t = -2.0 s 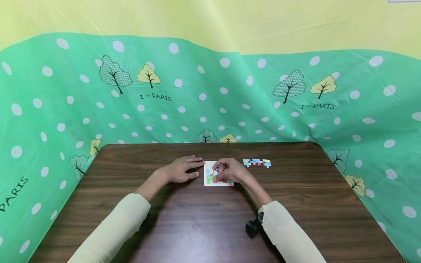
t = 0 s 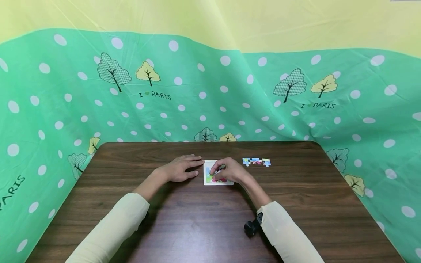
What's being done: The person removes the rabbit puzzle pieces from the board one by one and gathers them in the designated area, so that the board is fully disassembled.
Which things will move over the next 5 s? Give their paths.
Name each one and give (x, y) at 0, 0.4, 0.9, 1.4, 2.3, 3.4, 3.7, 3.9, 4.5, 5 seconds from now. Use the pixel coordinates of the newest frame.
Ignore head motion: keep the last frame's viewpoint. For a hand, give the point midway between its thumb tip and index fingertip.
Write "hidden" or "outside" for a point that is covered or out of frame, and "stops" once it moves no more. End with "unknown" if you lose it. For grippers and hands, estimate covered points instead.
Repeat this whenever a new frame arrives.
blue puzzle piece with yellow patch: (210, 171) (210, 171) (210, 171) (211, 170) (219, 168) (242, 169) (247, 169) stops
right hand: (218, 177) (218, 177) (217, 176) (216, 176) (225, 169) (251, 167) (256, 168) (257, 168) stops

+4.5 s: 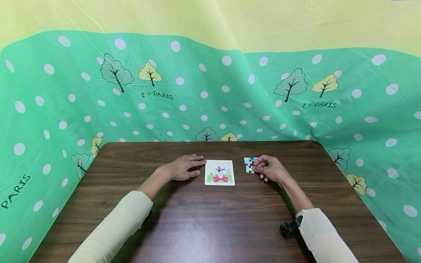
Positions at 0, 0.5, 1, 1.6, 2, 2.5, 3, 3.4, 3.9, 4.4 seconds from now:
right hand: (260, 168) (261, 167) (259, 167) (249, 169) (239, 172) (231, 174) (228, 176) stops

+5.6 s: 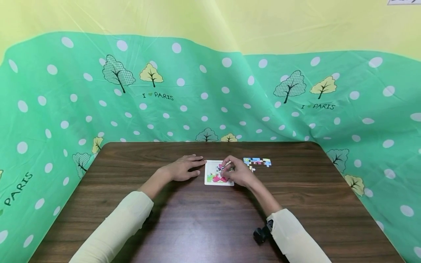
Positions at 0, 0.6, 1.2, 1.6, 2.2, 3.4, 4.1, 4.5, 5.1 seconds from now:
rabbit face puzzle piece: (222, 168) (225, 168) (228, 170) (239, 168) (253, 167) (260, 168) stops
right hand: (229, 172) (231, 171) (237, 171) (246, 169) (262, 167) (270, 169) (268, 169) (268, 166) (253, 169)

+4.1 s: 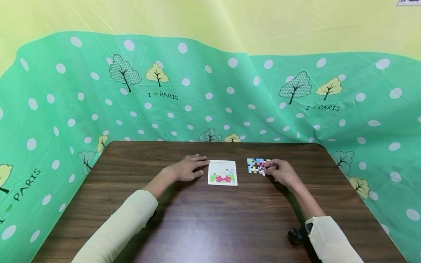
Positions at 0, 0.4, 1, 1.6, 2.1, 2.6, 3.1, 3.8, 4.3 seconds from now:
right hand: (272, 170) (272, 167) (256, 170) (243, 173) stops

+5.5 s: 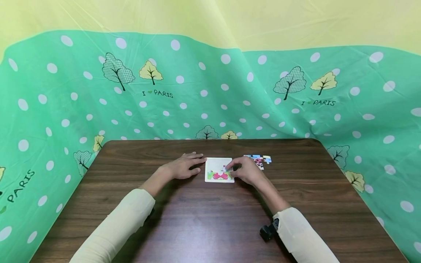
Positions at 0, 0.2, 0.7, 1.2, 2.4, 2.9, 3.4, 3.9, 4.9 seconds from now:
blue and white edge puzzle piece: (226, 169) (226, 169) (227, 168) (230, 166) (252, 161) (260, 162) (266, 164) (272, 165) (268, 165)
right hand: (235, 174) (235, 174) (235, 173) (238, 170) (260, 161) (268, 161) (277, 162) (283, 165) (280, 166)

